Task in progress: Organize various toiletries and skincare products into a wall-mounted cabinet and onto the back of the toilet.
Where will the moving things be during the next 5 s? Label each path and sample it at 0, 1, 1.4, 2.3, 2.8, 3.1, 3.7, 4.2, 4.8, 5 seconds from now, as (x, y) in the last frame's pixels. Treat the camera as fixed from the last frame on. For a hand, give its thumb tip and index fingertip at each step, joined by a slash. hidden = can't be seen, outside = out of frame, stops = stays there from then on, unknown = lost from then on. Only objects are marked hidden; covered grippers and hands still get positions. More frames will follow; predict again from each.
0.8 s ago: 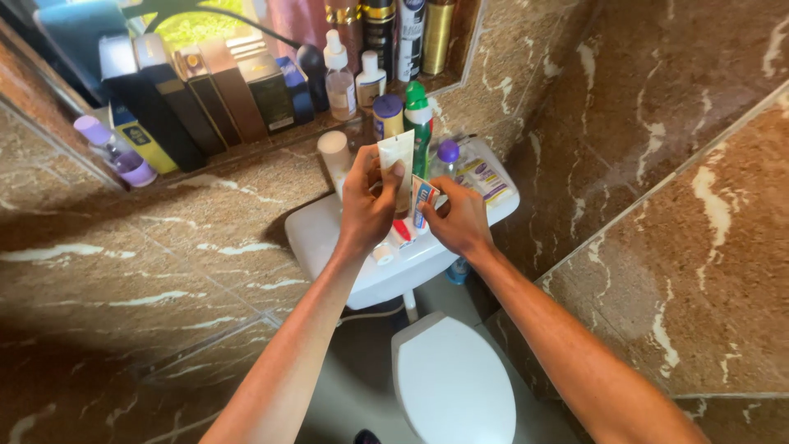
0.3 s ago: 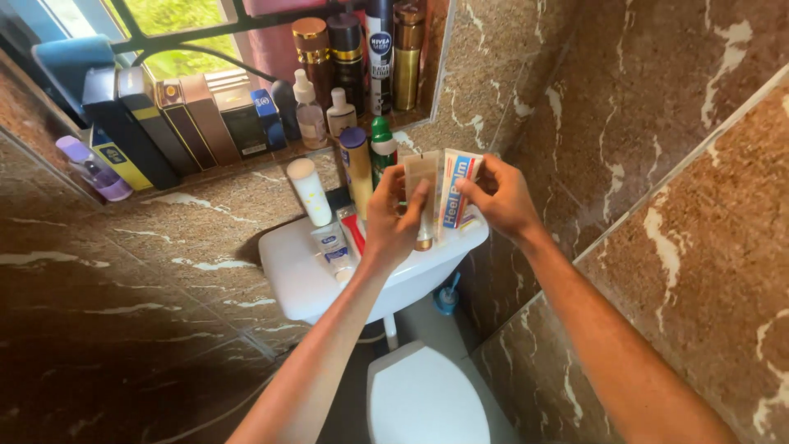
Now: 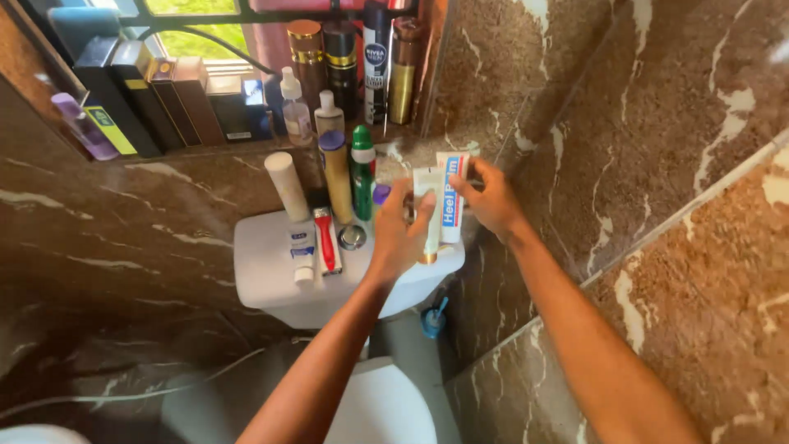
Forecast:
cream tube with bronze cap: (428, 212) (482, 229) (477, 228) (526, 250) (546, 248) (544, 223) (495, 167) (481, 197) (494, 198) (512, 196)
white and blue Heel Balm tube: (452, 197) (439, 196) (439, 198) (470, 198) stops
left hand: (434, 197)/(427, 187) (445, 243)/(438, 235) (441, 246)/(435, 237) (469, 242)/(462, 231) (485, 229)/(483, 217) (465, 218)/(486, 217) (452, 226)/(457, 225) (452, 229)/(446, 225) (462, 235)/(446, 225) (463, 234)/(444, 223)
right hand: (452, 179)/(449, 171) (422, 192)/(427, 187) (422, 187)/(430, 184) (461, 204)/(458, 208) (494, 210)/(473, 202) (512, 193)/(502, 195) (499, 175)/(496, 193) (468, 208)/(466, 222) (467, 218)/(467, 209) (469, 214)/(472, 202)

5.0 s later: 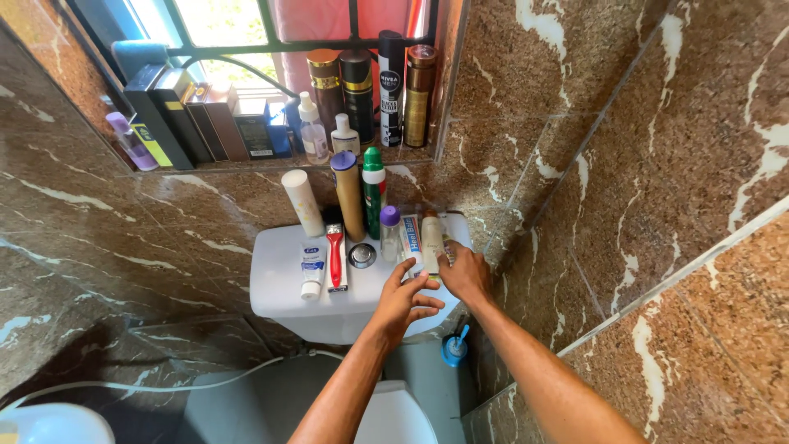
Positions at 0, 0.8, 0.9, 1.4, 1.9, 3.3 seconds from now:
left hand: (424, 274)/(414, 261) (441, 254)/(430, 231) (441, 250)/(431, 224) (363, 198)/(359, 158) outside unknown
right hand: (439, 254)/(447, 243) (474, 208)/(489, 195) (481, 196)/(496, 184) (435, 120)/(455, 96) (38, 103)/outside unknown

